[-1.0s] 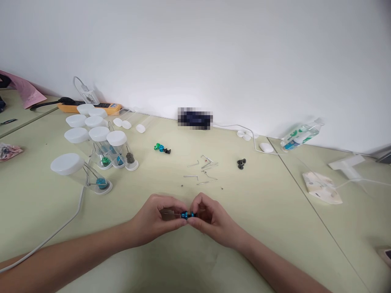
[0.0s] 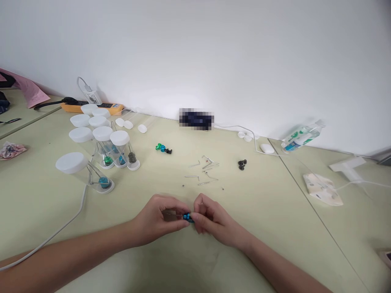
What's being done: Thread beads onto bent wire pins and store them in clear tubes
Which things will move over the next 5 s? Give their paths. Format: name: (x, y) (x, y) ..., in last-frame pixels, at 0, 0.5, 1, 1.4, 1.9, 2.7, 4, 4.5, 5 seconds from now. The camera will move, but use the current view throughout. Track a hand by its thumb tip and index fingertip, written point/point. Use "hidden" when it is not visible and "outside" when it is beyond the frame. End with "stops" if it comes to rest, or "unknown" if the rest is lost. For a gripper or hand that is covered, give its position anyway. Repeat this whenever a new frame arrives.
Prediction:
right hand: (195, 215)/(199, 218) (193, 223)/(198, 217) (196, 214)/(199, 218) (195, 214)/(198, 216) (195, 211)/(198, 216) (194, 219)/(199, 217) (196, 209)/(198, 215) (193, 222)/(198, 217) (195, 214)/(198, 217)

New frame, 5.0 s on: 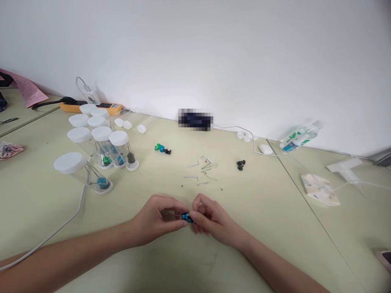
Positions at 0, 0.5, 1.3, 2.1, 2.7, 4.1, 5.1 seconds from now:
right hand: (194, 214)/(197, 217) (191, 220)/(197, 217) (190, 222)/(197, 217) (192, 218)/(197, 217) (192, 217)/(197, 217) (195, 212)/(197, 215) (193, 220)/(198, 215)

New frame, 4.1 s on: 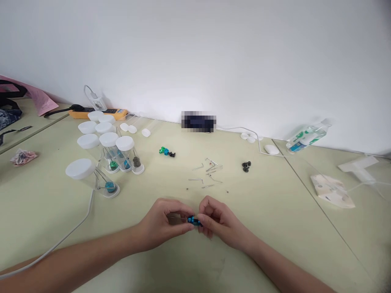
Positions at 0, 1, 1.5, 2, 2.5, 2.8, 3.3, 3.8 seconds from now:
right hand: (201, 216)/(203, 219) (199, 224)/(204, 219) (200, 215)/(204, 219) (198, 222)/(204, 218) (202, 210)/(205, 216) (203, 207)/(205, 214) (199, 220)/(204, 219) (202, 209)/(203, 217)

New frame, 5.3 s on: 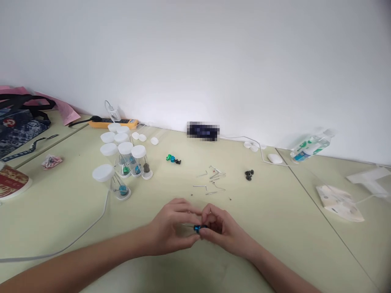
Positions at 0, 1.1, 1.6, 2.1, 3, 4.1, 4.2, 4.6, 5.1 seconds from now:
wire pin with blue and black beads: (198, 229) hidden (204, 227) (206, 229) (201, 202) (191, 216) (191, 215) (195, 212) (200, 201)
clear tube with white base: (153, 134) hidden (187, 182) (194, 193) (195, 205) (193, 217) (193, 216) (193, 215) (187, 205)
left hand: (197, 238)/(205, 229) (169, 136)/(165, 131) (179, 190)/(182, 176) (176, 203)/(183, 191) (181, 213)/(190, 201) (181, 221)/(192, 211) (180, 220)/(192, 210) (180, 218)/(192, 207) (178, 209)/(185, 198)
right hand: (203, 230)/(206, 226) (205, 226)/(197, 231) (206, 224)/(201, 223) (211, 219)/(201, 218) (230, 201)/(220, 196) (219, 207)/(216, 211) (218, 208)/(217, 210) (221, 205)/(218, 204) (225, 200)/(216, 199)

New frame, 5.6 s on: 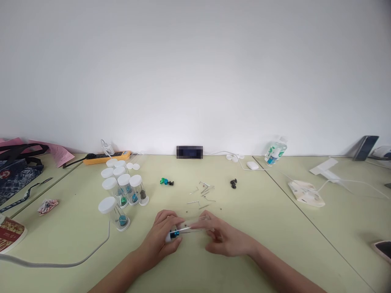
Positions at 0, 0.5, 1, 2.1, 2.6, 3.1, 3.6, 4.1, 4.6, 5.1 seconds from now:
wire pin with blue and black beads: (175, 234) (160, 212) (163, 214) (169, 220) (169, 220) (170, 219) (169, 221) (171, 231) (166, 230) (166, 232)
clear tube with white base: (182, 230) (166, 204) (170, 203) (176, 209) (174, 208) (174, 208) (176, 209) (182, 219) (179, 219) (179, 221)
bent metal wire pin: hidden hidden (192, 194) (187, 190) (175, 207) (176, 207) (176, 208) (180, 220) (177, 221) (175, 223)
white round tube cap: (229, 157) (229, 157) (229, 157) (229, 157) (229, 157) (220, 168) (205, 188) (197, 205) (194, 206) (195, 208)
left hand: (179, 236)/(186, 224) (164, 211)/(162, 201) (167, 212)/(166, 203) (172, 219)/(173, 208) (171, 219)/(171, 208) (171, 219)/(170, 209) (171, 220)/(172, 209) (174, 230)/(179, 218) stops
right hand: (213, 249)/(192, 231) (200, 203)/(198, 200) (199, 197)/(197, 201) (194, 178)/(191, 180) (218, 173)/(216, 173) (221, 161)/(223, 158) (204, 188)/(211, 188) (200, 199)/(196, 199) (197, 206)/(190, 198) (199, 204)/(188, 198)

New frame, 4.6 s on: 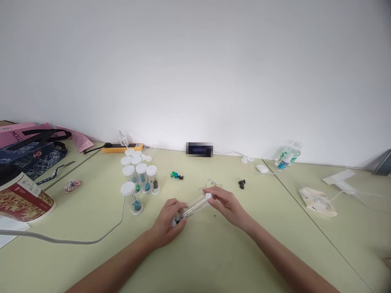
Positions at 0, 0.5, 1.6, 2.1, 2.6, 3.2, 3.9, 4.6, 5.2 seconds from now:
wire pin with blue and black beads: (180, 217) (180, 219) hidden hidden hidden (154, 198) stops
clear tube with white base: (192, 209) (192, 211) (177, 206) (167, 192) (164, 191) (150, 189) stops
bent metal wire pin: (191, 210) (189, 212) hidden hidden hidden (150, 194) stops
white round tube cap: (208, 198) (209, 200) (179, 195) (168, 181) (162, 183) (147, 180) stops
left hand: (184, 218)/(189, 209) (186, 218)/(190, 210) (180, 210)/(181, 201) (172, 196)/(169, 188) (174, 214)/(178, 216) (180, 203)/(181, 193) (176, 171)/(168, 163) (160, 155)/(152, 149) (165, 152)/(154, 150)
right hand: (210, 199)/(203, 192) (212, 198)/(201, 192) (177, 204)/(171, 191) (171, 190)/(163, 178) (167, 192)/(158, 178) (218, 214)/(211, 197) unknown

